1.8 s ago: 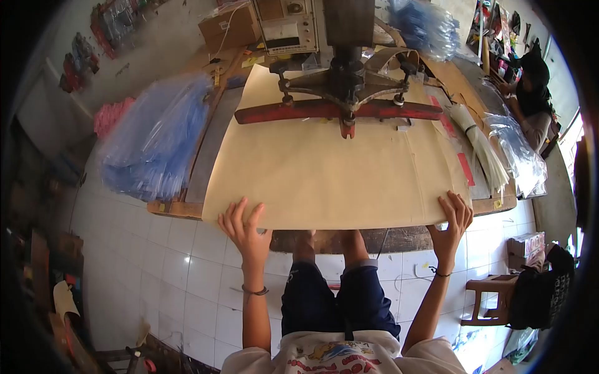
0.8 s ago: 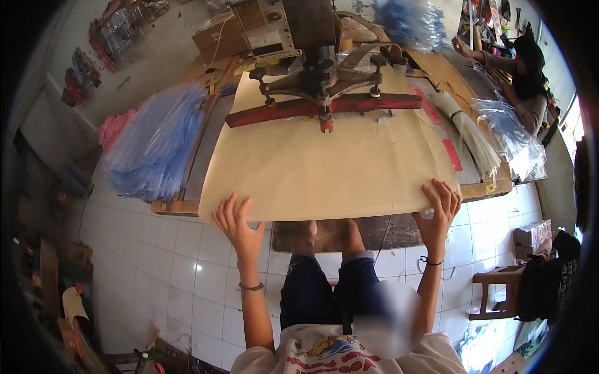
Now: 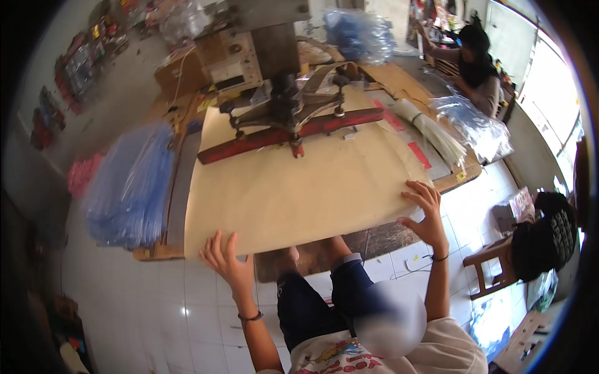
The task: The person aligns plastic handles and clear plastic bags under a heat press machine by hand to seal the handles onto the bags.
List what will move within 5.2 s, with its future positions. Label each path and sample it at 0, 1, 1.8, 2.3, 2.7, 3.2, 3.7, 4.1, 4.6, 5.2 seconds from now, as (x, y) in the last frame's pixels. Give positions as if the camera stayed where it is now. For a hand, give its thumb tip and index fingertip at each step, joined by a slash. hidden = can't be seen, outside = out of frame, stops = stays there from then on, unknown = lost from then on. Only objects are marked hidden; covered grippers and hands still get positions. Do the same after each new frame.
clear plastic handle strip: hidden hidden (310, 197) (313, 177) (314, 169) (310, 173) stops
left hand: (246, 247)/(233, 234) (255, 272)/(235, 238) (291, 192)/(292, 199) (269, 188)/(275, 190) (277, 171)/(282, 165) (278, 165)/(285, 158) (280, 161)/(282, 158) stops
right hand: (400, 222)/(404, 194) (429, 133)/(431, 134) (326, 174)/(323, 174) (335, 168)/(329, 164) (338, 153)/(333, 150) (331, 165)/(327, 161) stops

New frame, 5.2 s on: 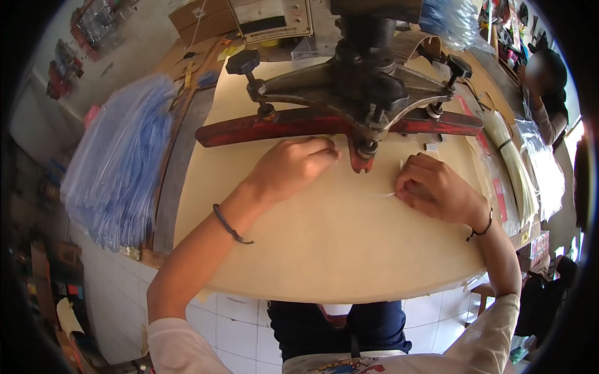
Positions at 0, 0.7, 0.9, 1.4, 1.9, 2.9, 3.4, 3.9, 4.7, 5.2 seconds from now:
clear plastic handle strip: (367, 194) (376, 173) (379, 174) (381, 166) (379, 164) (381, 160) (379, 162) hidden hidden hidden
left hand: (330, 160)/(331, 156) (329, 161)/(328, 143) (328, 159)/(328, 140) (321, 164)/(330, 141) (319, 165)/(329, 143) (319, 164)/(330, 141) (327, 168)/(328, 148) unknown
right hand: (405, 196)/(404, 189) (422, 168)/(415, 164) (419, 167)/(415, 162) (419, 165)/(418, 160) (418, 161)/(416, 154) (418, 157)/(416, 150) (418, 163)/(415, 157) (434, 242)/(437, 221) (434, 239)/(437, 217) (436, 245)/(438, 223)

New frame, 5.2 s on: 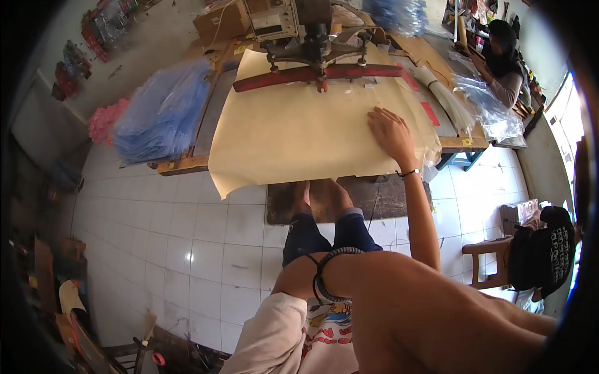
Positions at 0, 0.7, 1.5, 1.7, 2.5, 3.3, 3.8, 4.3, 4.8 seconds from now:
left hand: (443, 370)/outside (317, 250)/(311, 235) (314, 242)/(311, 228) (314, 242)/(311, 228) (309, 244)/(305, 231) stops
right hand: (372, 124)/(373, 116) (353, 187)/(357, 169) (324, 244)/(325, 240) (323, 243)/(325, 239) (324, 241)/(323, 238) (322, 237)/(321, 236) (323, 236)/(322, 235) (323, 235)/(322, 234) (325, 231)/(325, 229)

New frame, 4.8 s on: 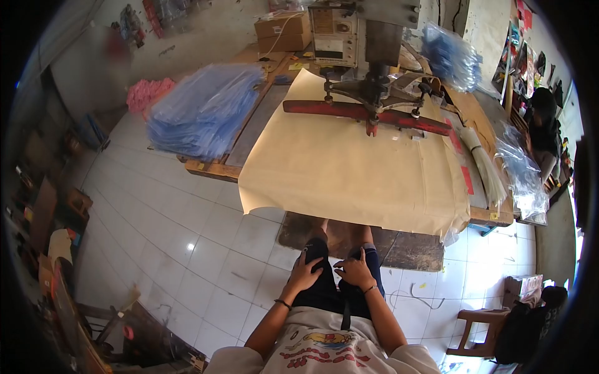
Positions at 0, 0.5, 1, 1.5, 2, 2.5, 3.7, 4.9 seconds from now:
right hand: (335, 271)/(335, 268) (336, 261)/(335, 256) (407, 209)/(400, 201) (398, 208)/(396, 200) (413, 210)/(401, 202) (411, 211)/(401, 202) (445, 188)/(443, 185) (408, 135)/(404, 129)

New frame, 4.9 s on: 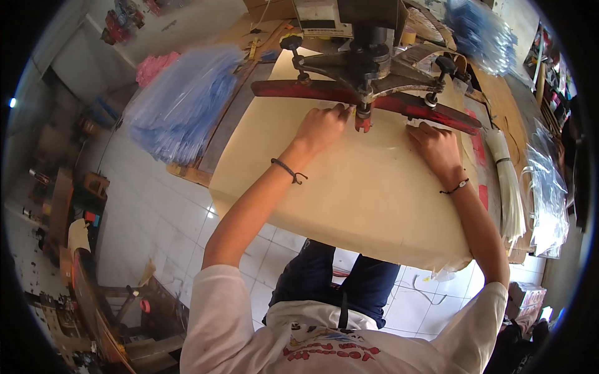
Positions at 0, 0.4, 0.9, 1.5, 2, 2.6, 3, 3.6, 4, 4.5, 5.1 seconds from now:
clear plastic handle strip: (377, 142) (380, 146) (382, 146) (382, 144) (367, 142) (353, 166) (362, 219) (348, 244) (359, 230) (351, 248) (369, 271)
clear plastic bag: hidden hidden hidden hidden (329, 81) (299, 111) (276, 167) (265, 190) (268, 184) (266, 200) (294, 221)
left hand: (339, 118)/(338, 117) (339, 118)/(338, 116) (337, 120)/(337, 116) (339, 115)/(342, 105) (326, 116)/(326, 110) (292, 157)/(292, 155) (314, 240)/(311, 230) (280, 252)/(245, 235) (297, 256)/(284, 236) (281, 274)/(294, 268) (351, 301)/(356, 297)
right hand: (415, 136)/(411, 127) (415, 136)/(410, 129) (415, 139)/(409, 129) (416, 137)/(413, 129) (399, 135)/(397, 130) (385, 143)/(375, 129) (378, 169)/(360, 152) (358, 178)/(351, 158) (341, 191)/(341, 146) (343, 185)/(346, 143) (340, 209)/(337, 166)

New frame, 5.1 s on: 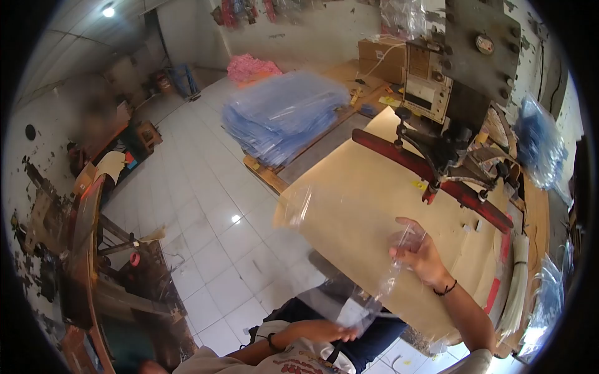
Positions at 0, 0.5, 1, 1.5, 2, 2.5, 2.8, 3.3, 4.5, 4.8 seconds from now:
clear plastic handle strip: (386, 316) (384, 261) (372, 179) (388, 184) (382, 213) (376, 243) (377, 244) (374, 246) stops
clear plastic bag: (344, 252) (382, 304) (351, 251) (359, 265) (358, 261) (354, 261) (359, 263) (360, 257) (357, 260) (354, 259)
left hand: (355, 339)/(356, 340) (369, 296)/(385, 274) (296, 202)/(299, 198) (338, 194)/(338, 175) (337, 200)/(335, 192) (331, 204)/(334, 195) (334, 206)/(337, 194) (346, 201)/(348, 188) (342, 214)/(344, 189) (339, 198)/(343, 191)
right hand: (391, 254)/(399, 222) (359, 297)/(366, 256) (419, 249)/(411, 229) (412, 237)/(417, 223) (420, 234)/(418, 223) (423, 234)/(418, 225) (421, 235)/(420, 225) (406, 251)/(408, 225) (396, 252)/(405, 221) (395, 245)/(407, 217)

